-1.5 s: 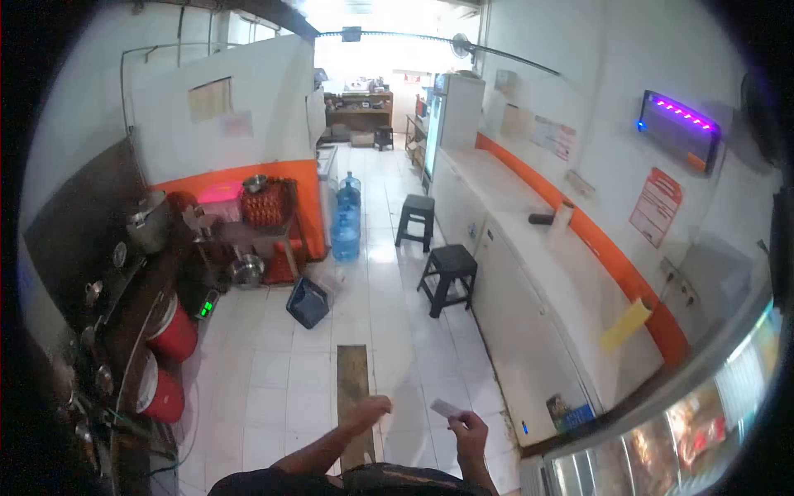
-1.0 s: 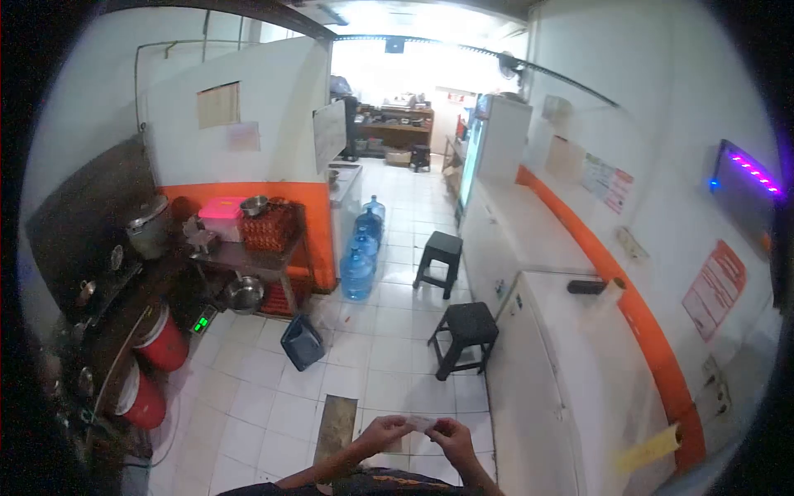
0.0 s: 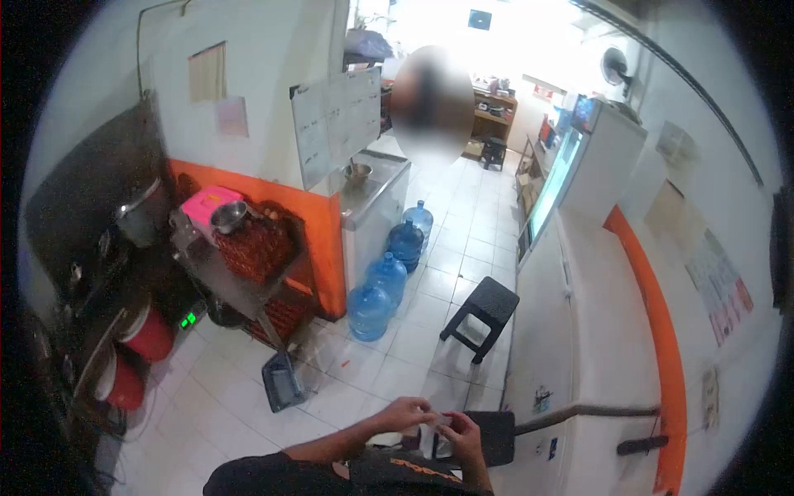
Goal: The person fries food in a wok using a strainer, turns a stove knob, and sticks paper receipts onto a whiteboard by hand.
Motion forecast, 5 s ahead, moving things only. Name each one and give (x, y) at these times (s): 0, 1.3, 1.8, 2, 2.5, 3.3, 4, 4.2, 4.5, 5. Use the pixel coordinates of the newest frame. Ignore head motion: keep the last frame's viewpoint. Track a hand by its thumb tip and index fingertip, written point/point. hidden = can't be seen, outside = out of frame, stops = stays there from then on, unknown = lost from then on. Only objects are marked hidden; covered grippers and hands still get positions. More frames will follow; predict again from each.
white printed paper label: (437, 420) (393, 148) (397, 133) (396, 133) (385, 162) (340, 169) stops
left hand: (434, 419)/(427, 417) (387, 153)/(385, 153) (394, 139)/(392, 139) (393, 138)/(392, 138) (389, 160)/(388, 160) (337, 171)/(336, 172) stops
right hand: (442, 428)/(444, 417) (399, 149)/(396, 144) (402, 134)/(398, 129) (400, 133)/(396, 130) (392, 154)/(387, 146) (352, 128)/(352, 122) (341, 123)/(345, 121) stops

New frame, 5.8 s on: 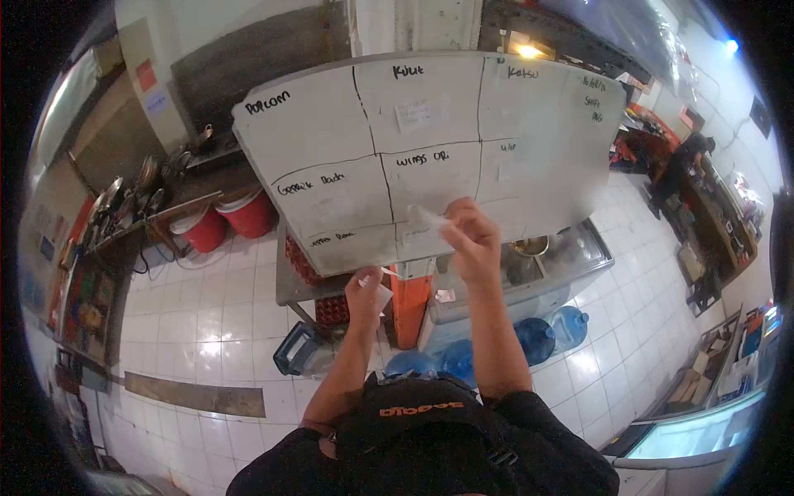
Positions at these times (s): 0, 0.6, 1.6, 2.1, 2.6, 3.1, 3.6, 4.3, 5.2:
white printed paper label: (391, 273) (390, 294) (397, 282) (400, 287) (397, 291) (398, 294) (397, 296) (408, 289) (450, 260)
white printed receipt sticker: (428, 218) (433, 5) hidden hidden hidden hidden hidden hidden hidden
white printed paper label: (382, 298) (378, 322) hidden hidden hidden hidden hidden hidden (408, 333)
left hand: (378, 270)/(377, 270) (376, 299)/(378, 293) (399, 296)/(401, 290) (404, 304)/(406, 297) (403, 305)/(404, 303) (408, 310)/(407, 309) (411, 311)/(406, 309) (404, 308)/(401, 307) (415, 306)/(418, 299)
right hand: (442, 233)/(450, 228) outside/(473, 4) (418, 294)/(415, 284) (422, 302)/(420, 292) (421, 303)/(419, 294) (424, 308)/(417, 302) (423, 307)/(421, 302) (419, 310)/(420, 296) (449, 292)/(453, 278)

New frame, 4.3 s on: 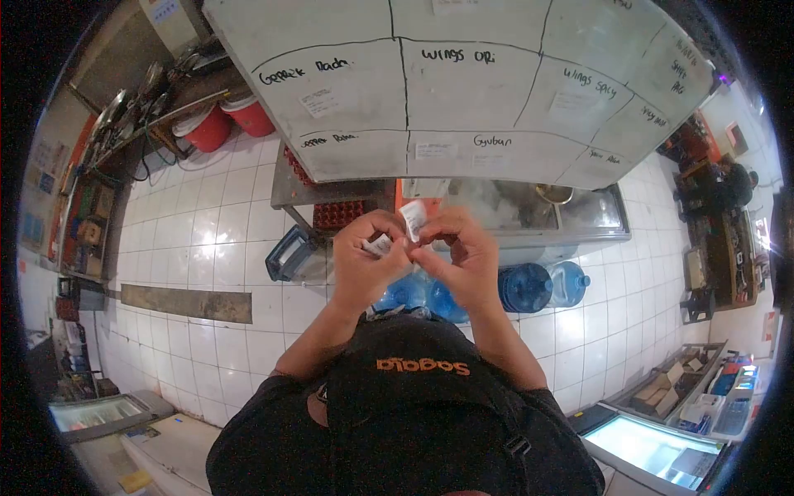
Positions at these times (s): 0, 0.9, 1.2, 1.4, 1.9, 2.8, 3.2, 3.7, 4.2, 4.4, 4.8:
white printed paper label: (413, 218) (471, 190) (459, 200) (454, 203) (437, 216) (457, 87) stops
white printed paper label: hidden (403, 275) (416, 276) (417, 273) (398, 262) (367, 244) (366, 244) (370, 241) (393, 248) (392, 248) (382, 223)
left hand: (403, 243)/(399, 241) (418, 242)/(423, 234) (440, 238)/(442, 225) (435, 232)/(437, 225) (416, 231)/(413, 227) (362, 225)/(361, 217) (362, 225)/(361, 217) (365, 222)/(364, 213) (394, 204)/(393, 196) (381, 198)/(392, 197) (357, 196)/(378, 199)
right hand: (422, 248)/(426, 232) (463, 231)/(471, 214) (454, 243)/(461, 225) (455, 252)/(457, 230) (467, 213)/(468, 203) (473, 96)/(492, 92) (491, 96)/(521, 103) (487, 95)/(533, 106) (411, 220)/(408, 204) (456, 219)/(454, 205) (398, 250)/(396, 250)

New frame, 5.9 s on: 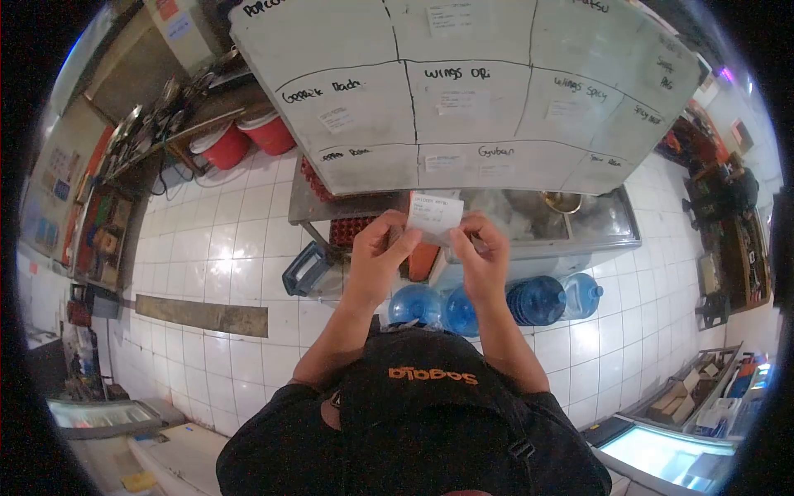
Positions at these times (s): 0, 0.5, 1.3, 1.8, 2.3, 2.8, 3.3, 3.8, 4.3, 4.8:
white printed paper label: (435, 215) (437, 225) (551, 185) (527, 187) (587, 62) (580, 39) stops
white paper slip: hidden hidden (429, 239) hidden hidden hidden hidden (534, 124) (567, 133) (539, 142)
left hand: (415, 234)/(417, 227) (432, 252)/(437, 236) (426, 215)/(429, 215) (527, 202)/(523, 204) (593, 76)/(578, 71) (589, 66)/(591, 34) (576, 68)/(591, 34) (552, 76)/(555, 66) (518, 147)/(521, 152) (515, 152)/(511, 152)
right hand: (453, 233)/(456, 235) (445, 246)/(452, 231) (561, 215)/(565, 206) (542, 221)/(557, 207) (632, 81)/(631, 78) (620, 52)/(618, 49) (618, 40)/(643, 54) (579, 137)/(602, 121) (583, 152)/(565, 150) (586, 166)/(590, 160)

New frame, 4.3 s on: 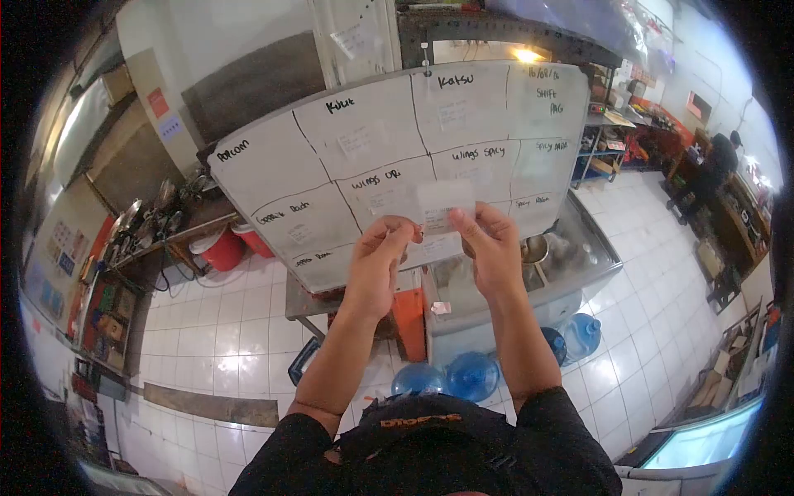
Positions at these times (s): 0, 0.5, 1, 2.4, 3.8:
white paper slip: (444, 205) (421, 220) (416, 250) (406, 247) (429, 246)
left hand: (405, 228)/(413, 230) (404, 232)/(405, 233) (406, 275)/(409, 276) (394, 270)/(396, 270) (422, 273)/(424, 274)
right hand: (459, 215)/(448, 218) (462, 225)/(468, 218) (430, 276)/(439, 266) (516, 218)/(519, 217) (505, 256)/(513, 252)

